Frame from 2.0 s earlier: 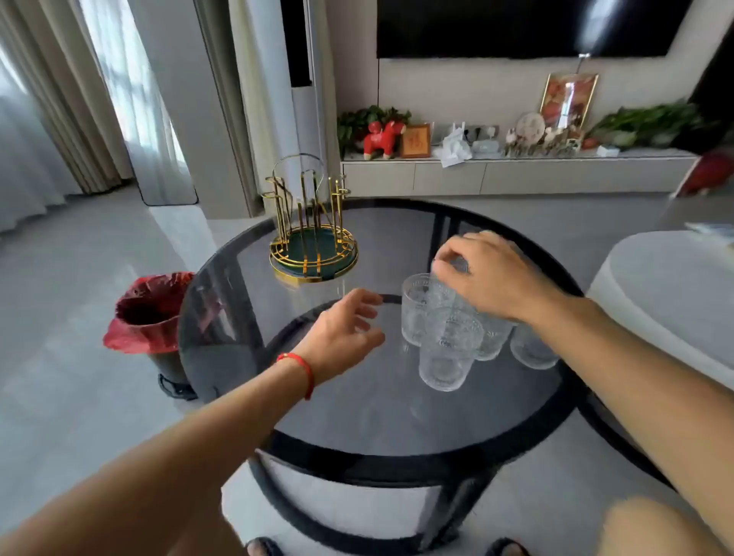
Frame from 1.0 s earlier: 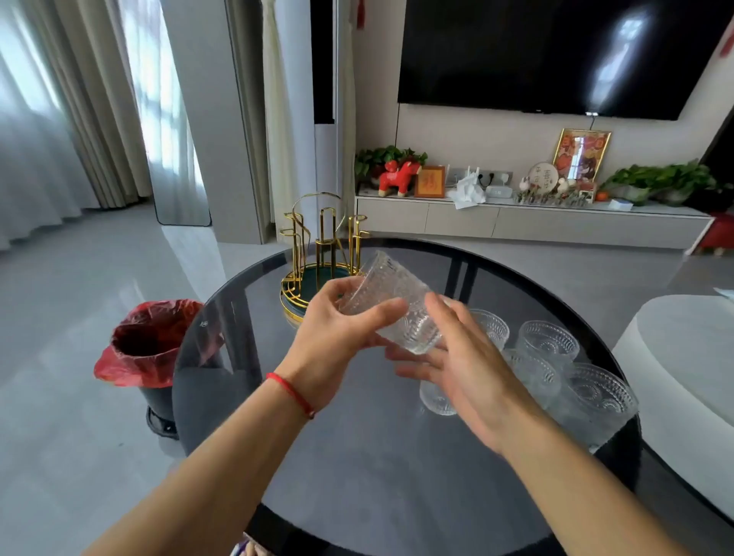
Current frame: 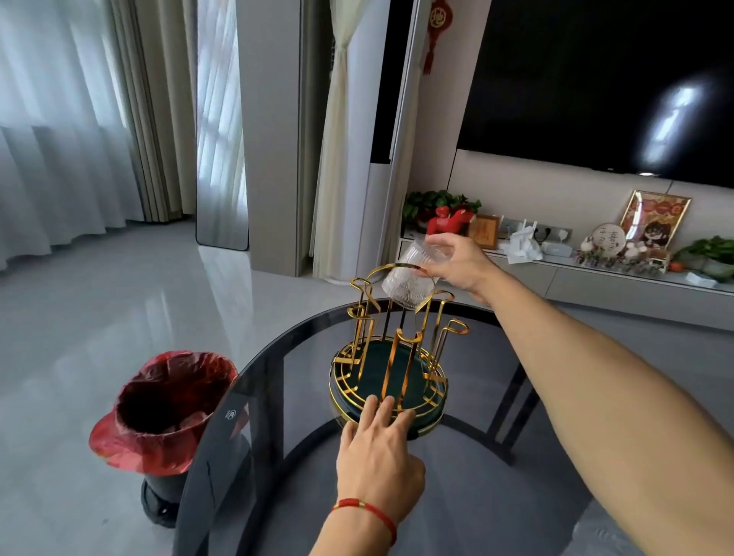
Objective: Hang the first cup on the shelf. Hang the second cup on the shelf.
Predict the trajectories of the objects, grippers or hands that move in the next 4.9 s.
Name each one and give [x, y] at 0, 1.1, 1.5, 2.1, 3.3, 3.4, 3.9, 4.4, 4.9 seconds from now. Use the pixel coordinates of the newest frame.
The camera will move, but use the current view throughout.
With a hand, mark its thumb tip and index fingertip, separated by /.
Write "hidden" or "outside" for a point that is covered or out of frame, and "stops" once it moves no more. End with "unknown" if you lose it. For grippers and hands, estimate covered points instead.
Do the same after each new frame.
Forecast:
clear textured glass cup: [414, 274] [398, 301] stops
clear textured glass cup: outside outside outside [522, 550] [443, 302] [439, 308] [438, 318] stops
left hand: [413, 448]/[414, 397] [488, 501]/[483, 448] outside/[502, 507] [537, 476]/[472, 449] [409, 447]/[410, 405] [409, 450]/[409, 405] [411, 455]/[410, 420] [414, 468]/[407, 441] outside/[516, 500]
right hand: [411, 274]/[425, 242] [567, 535]/[542, 485] outside/[552, 549] outside/[485, 451] [428, 303]/[463, 270] [423, 315]/[455, 276] [424, 328]/[436, 287] [470, 321]/[482, 307] [683, 543]/[678, 509]

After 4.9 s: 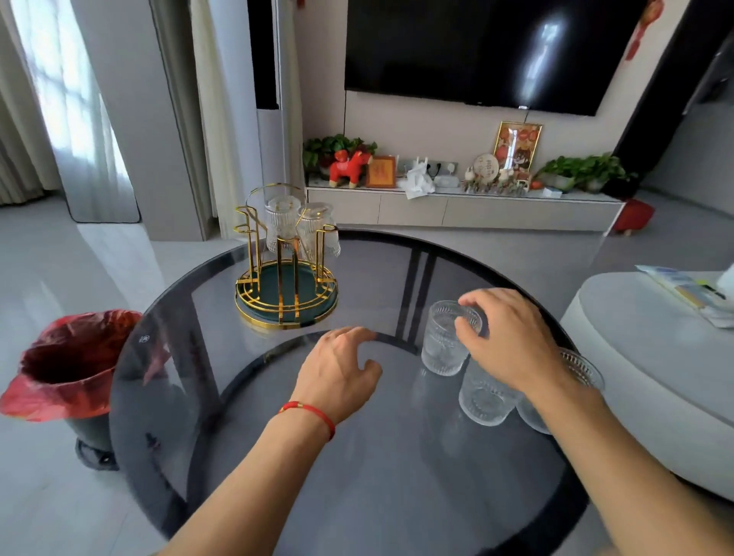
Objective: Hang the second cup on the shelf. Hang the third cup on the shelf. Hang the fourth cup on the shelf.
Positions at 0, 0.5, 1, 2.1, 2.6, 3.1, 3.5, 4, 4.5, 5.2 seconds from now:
clear textured glass cup: [448, 338] [427, 354] [359, 321] [251, 148] [246, 185] [253, 230] stops
clear textured glass cup: [490, 392] [490, 392] [490, 392] [490, 392] [490, 392] [490, 392] [490, 392] [490, 392] [489, 379] [400, 372]
left hand: [371, 357]/[373, 330] [415, 387]/[393, 331] [376, 323]/[342, 301] [300, 335]/[295, 300] [298, 337]/[294, 297] [300, 335]/[294, 297] [298, 338]/[294, 298] [325, 348]/[322, 314] [412, 391]/[412, 354] [423, 386]/[388, 328]
right hand: [459, 319]/[462, 306] [426, 353]/[419, 350] [401, 323]/[403, 302] [247, 124]/[276, 109] [227, 163]/[253, 141] [233, 224]/[245, 194] [237, 213]/[244, 197] [338, 328]/[337, 307] [472, 372]/[507, 343] [397, 356]/[407, 328]

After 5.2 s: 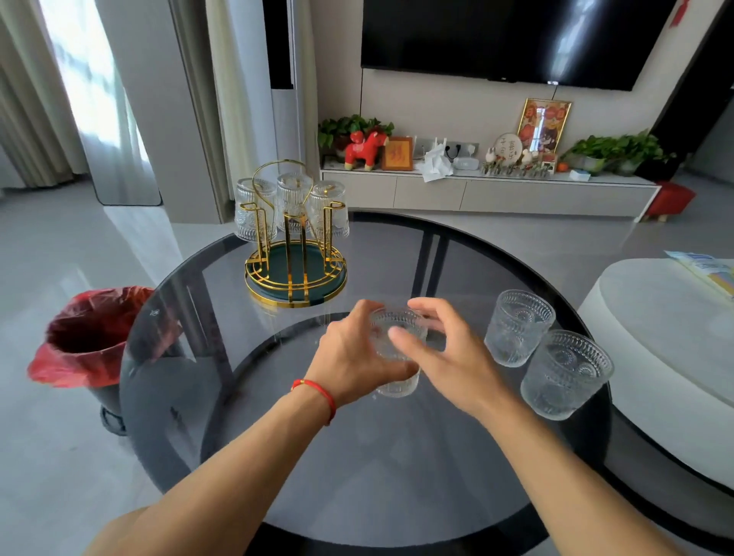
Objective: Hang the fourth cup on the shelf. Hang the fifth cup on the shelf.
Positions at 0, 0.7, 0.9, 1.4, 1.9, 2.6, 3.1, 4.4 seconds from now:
clear textured glass cup: [397, 350] [381, 257] [372, 218] [325, 211] [326, 230] [332, 225] stops
clear textured glass cup: [517, 328] [517, 328] [517, 328] [517, 328] [517, 328] [517, 328] [517, 328] [348, 267]
left hand: [418, 363]/[386, 305] [321, 283]/[322, 289] [325, 327]/[316, 291] [320, 330]/[318, 305] [319, 328]/[317, 303] [360, 330]/[361, 296] [404, 340]/[403, 307] [313, 232]/[326, 253]
right hand: [391, 331]/[404, 305] [398, 239]/[402, 249] [381, 195]/[403, 191] [314, 188]/[339, 166] [316, 219]/[316, 197] [381, 291]/[383, 250] [481, 313]/[510, 281] [374, 263]/[361, 264]

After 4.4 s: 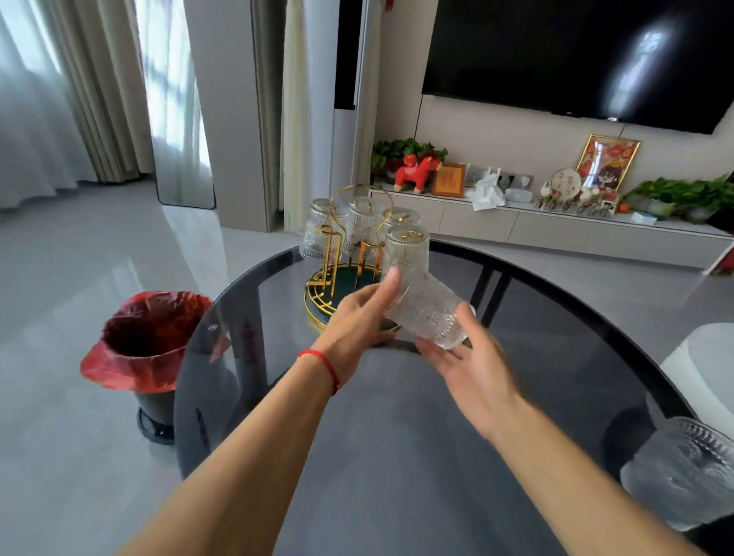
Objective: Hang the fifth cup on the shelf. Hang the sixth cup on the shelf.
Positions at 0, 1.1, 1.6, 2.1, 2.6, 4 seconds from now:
clear textured glass cup: [429, 310] [330, 254] stops
clear textured glass cup: [679, 473] [679, 473] [679, 473] [679, 473] [620, 447] [378, 223]
left hand: [398, 269]/[400, 289] [352, 348]/[356, 310] [369, 319]/[360, 318] [464, 390]/[475, 372] [533, 425]/[534, 412] [360, 355]/[363, 329]
right hand: [456, 308]/[437, 305] [315, 236]/[341, 209] [337, 239]/[353, 222] [593, 400]/[592, 376] [578, 420]/[602, 384] [360, 222]/[409, 179]

